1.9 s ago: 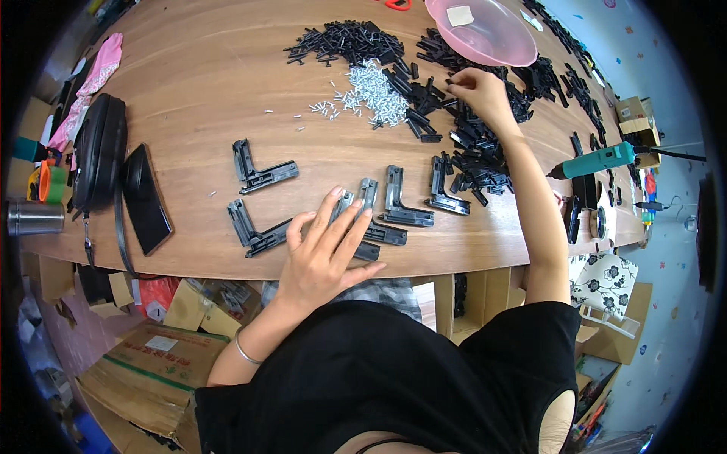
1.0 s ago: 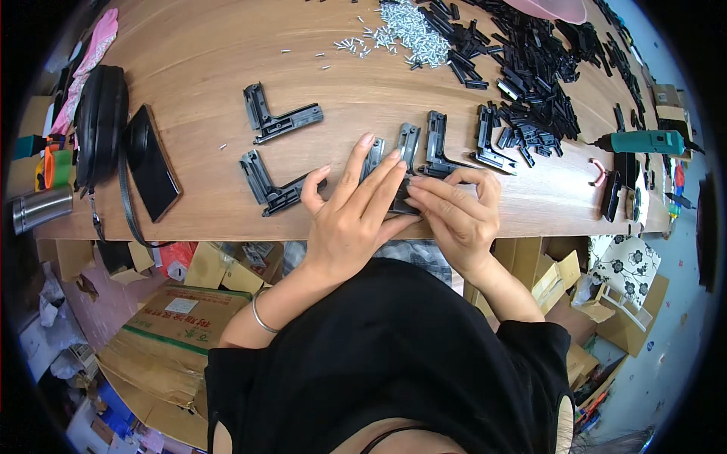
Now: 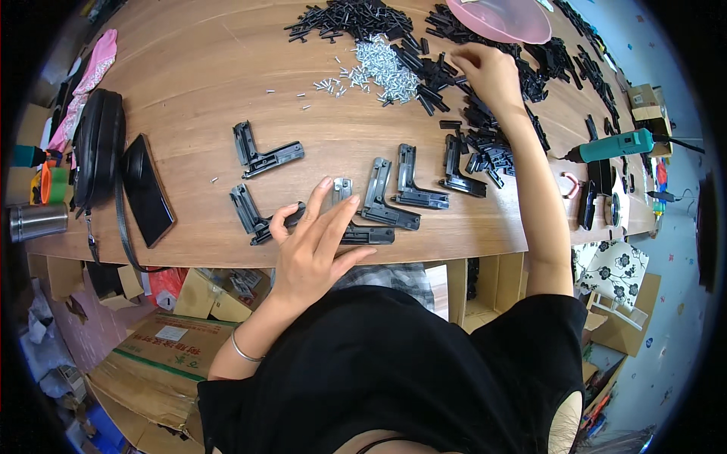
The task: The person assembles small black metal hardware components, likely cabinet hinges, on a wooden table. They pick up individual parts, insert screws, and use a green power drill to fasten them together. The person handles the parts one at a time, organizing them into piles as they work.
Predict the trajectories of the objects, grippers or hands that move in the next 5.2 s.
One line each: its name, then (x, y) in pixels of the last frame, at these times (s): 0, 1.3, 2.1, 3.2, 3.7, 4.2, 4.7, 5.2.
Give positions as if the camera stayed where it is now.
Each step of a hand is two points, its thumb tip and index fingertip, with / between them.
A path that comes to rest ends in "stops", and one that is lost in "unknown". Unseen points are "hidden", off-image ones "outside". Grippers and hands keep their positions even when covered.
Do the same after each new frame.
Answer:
left hand: (369, 253)/(351, 200) (373, 250)/(358, 197) (373, 249)/(358, 195) (371, 247)/(353, 198) (368, 247)/(349, 198) (368, 252)/(348, 199) (357, 250)/(348, 207) (351, 239)/(347, 202)
right hand: (454, 62)/(454, 56) (414, 50)/(412, 39) (402, 52)/(403, 47) (459, 92)/(457, 79) (467, 95)/(468, 86) (459, 95)/(459, 79) (451, 83)/(450, 74) (459, 83)/(459, 77)

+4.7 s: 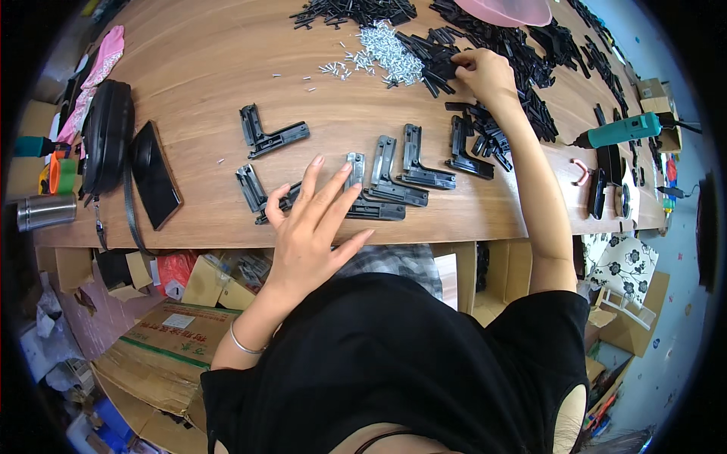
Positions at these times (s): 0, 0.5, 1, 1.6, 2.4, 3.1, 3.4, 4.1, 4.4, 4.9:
black L-shaped hardware piece: (265, 138) (265, 138) (265, 138) (265, 138) (265, 138) (265, 138) (279, 136) (294, 136) stops
black L-shaped hardware piece: (258, 200) (258, 200) (258, 200) (258, 200) (258, 200) (258, 200) (258, 200) (268, 201) (272, 193) (261, 197)
left hand: (363, 231)/(354, 186) (357, 220)/(353, 181) (363, 224)/(352, 168) (363, 222)/(359, 163) (278, 164)/(255, 127) (294, 156)/(277, 92) (294, 153)/(281, 97) (290, 216)/(252, 157) (300, 209)/(256, 144) (290, 208)/(248, 149)
right hand: (458, 69)/(457, 60) (466, 68)/(465, 62) (472, 85)/(473, 76) (403, 236)/(384, 210) (463, 63)/(462, 56) (327, 125)/(321, 116) (314, 149)/(307, 136) (456, 58)/(449, 37) (457, 54)/(459, 34) (302, 196)/(293, 188)

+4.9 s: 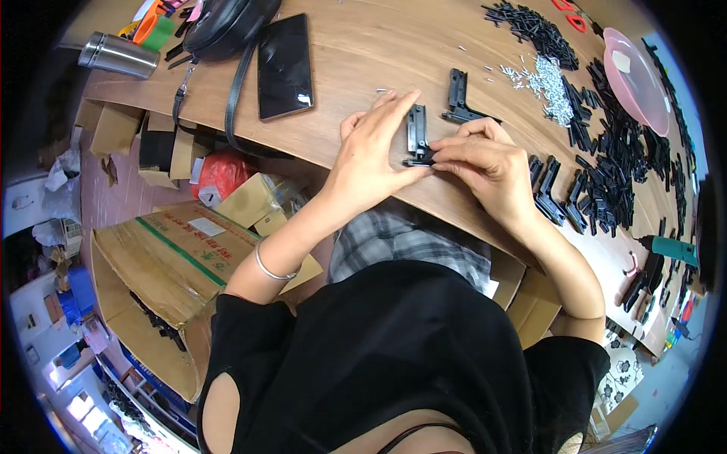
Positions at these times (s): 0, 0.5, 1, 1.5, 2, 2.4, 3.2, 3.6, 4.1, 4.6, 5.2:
green power drill: (672, 249) (672, 249) (676, 246) (667, 262) (663, 265) (656, 256) (648, 251) (659, 257) (662, 256) (672, 227) (652, 258)
black L-shaped hardware piece: (418, 145) (418, 144) (434, 151) stops
black L-shaped hardware piece: (574, 204) (574, 204) (574, 204) (574, 204) (574, 204) (574, 216) (584, 218) (590, 215) (583, 197) stops
left hand: (421, 171)/(416, 95) (422, 170)/(424, 106) (478, 62)/(474, 51) (568, 197)/(571, 190) (578, 220)/(581, 205) (563, 222)/(578, 204) (562, 223)/(575, 204) (571, 220)/(581, 193) (526, 73)/(523, 64) (540, 88)/(534, 82) (547, 217)/(550, 198)
right hand: (447, 166)/(446, 154) (450, 187)/(434, 162) (658, 230)/(677, 247) (656, 239)/(676, 217) (658, 243)/(676, 220) (637, 217)/(656, 207) (630, 219)/(639, 210) (659, 240)/(663, 221) (660, 227)/(675, 217) (665, 200)/(678, 182) (640, 229)/(655, 199)

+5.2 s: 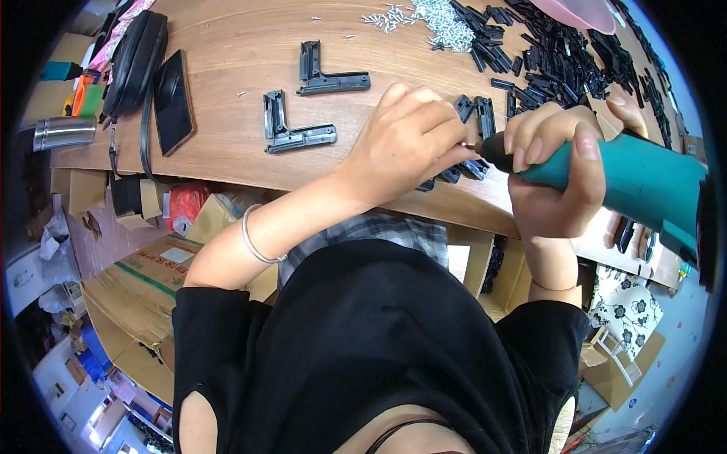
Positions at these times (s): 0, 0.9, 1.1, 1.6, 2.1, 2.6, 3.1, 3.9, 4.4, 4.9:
green power drill: (619, 176) (588, 155) (582, 136) (641, 148) (639, 145) (623, 154) (590, 172) (554, 124) (631, 118) (636, 128)
black L-shaped hardware piece: (466, 166) (465, 155) (467, 155) (456, 126) stops
left hand: (463, 161)/(457, 137) (473, 182)/(465, 125) (474, 183)/(462, 126) (473, 88)/(442, 33) (421, 17)/(414, 9) (449, 144)/(444, 124) (439, 182)/(445, 111) (440, 185)/(436, 130) (446, 12)/(446, 7) (422, 8)/(422, 3)
right hand: (580, 134)/(594, 84) (521, 126)/(553, 95) (519, 121)/(538, 78) (623, 109)/(628, 82) (615, 101)/(632, 86) (604, 109)/(602, 51) (503, 118)/(488, 144) (489, 105)/(505, 47) (607, 86)/(616, 66) (602, 79)/(622, 67)

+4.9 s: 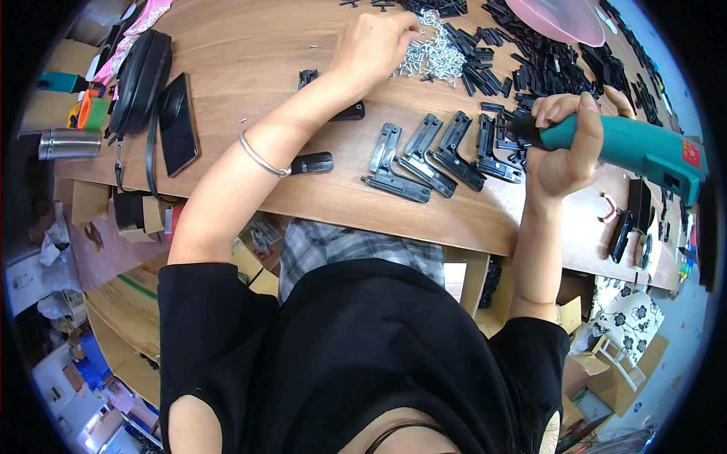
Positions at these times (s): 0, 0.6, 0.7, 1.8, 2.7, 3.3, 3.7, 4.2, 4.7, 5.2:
green power drill: (619, 143) (561, 158) (533, 165) (467, 157) (585, 114) outside (342, 4) (313, 19) (282, 25) (420, 2)
black L-shaped hardware piece: (311, 82) (311, 82) (311, 82) (311, 82) (311, 82) (311, 82) (316, 108) (331, 110) (331, 111) (336, 115)
left hand: (414, 34)/(414, 28) (411, 164)/(402, 150) (408, 170)/(400, 155) (410, 197)/(401, 140) (390, 40)/(386, 34) (360, 102)/(346, 87) (342, 114)/(325, 81) (340, 118)/(327, 82) (346, 130)/(334, 77) (349, 135)/(333, 77)
right hand: (585, 99)/(606, 83) (547, 122)/(550, 62) (506, 133)/(513, 65) (447, 160)/(460, 86) (529, 79)/(557, 43) outside (316, 31)/outside (317, 40)/(296, 17) (306, 63)/(278, 42) (382, 1)/outside

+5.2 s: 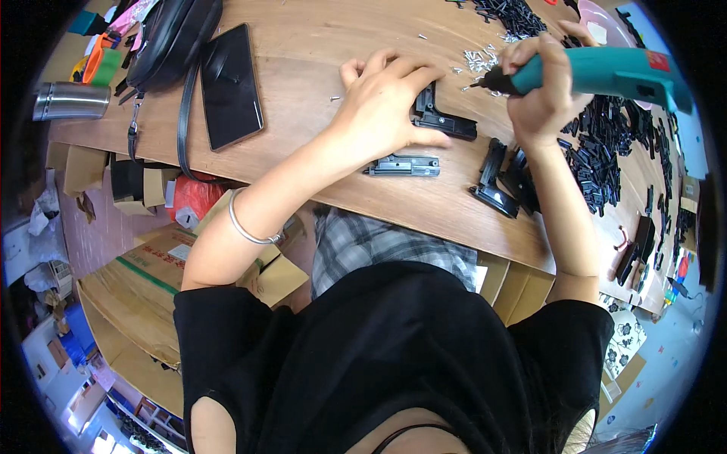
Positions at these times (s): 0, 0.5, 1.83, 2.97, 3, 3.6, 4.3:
green power drill: (591, 72) (618, 107) (620, 160) (673, 233) stops
black L-shaped hardware piece: (436, 117) (441, 120) (441, 120) (441, 144) (443, 149) (519, 183) hidden
black L-shaped hardware piece: (396, 166) (396, 166) (394, 154) (448, 170) (449, 174) (510, 212) hidden
black L-shaped hardware piece: (490, 188) (490, 188) (490, 188) (475, 199) (476, 201) (519, 241) hidden
black L-shaped hardware piece: (515, 180) (515, 180) (515, 180) (498, 193) (498, 195) (548, 210) hidden
black L-shaped hardware piece: (535, 180) (535, 180) (535, 180) (516, 177) (516, 179) (547, 203) hidden
black L-shaped hardware piece: hidden hidden hidden (516, 165) (516, 166) (524, 213) hidden
left hand: (442, 140)/(437, 75) (453, 116)/(458, 90) (407, 178)/(391, 117) (456, 155)/(456, 146) (458, 158)/(460, 150) (524, 195)/(524, 200) (541, 329)/(534, 326)
right hand: (543, 39)/(555, 23) (608, 79)/(586, 42) (602, 134)/(603, 81) (475, 222)/(499, 189) (474, 224)/(498, 191) (505, 251)/(533, 229) (502, 328)/(515, 313)

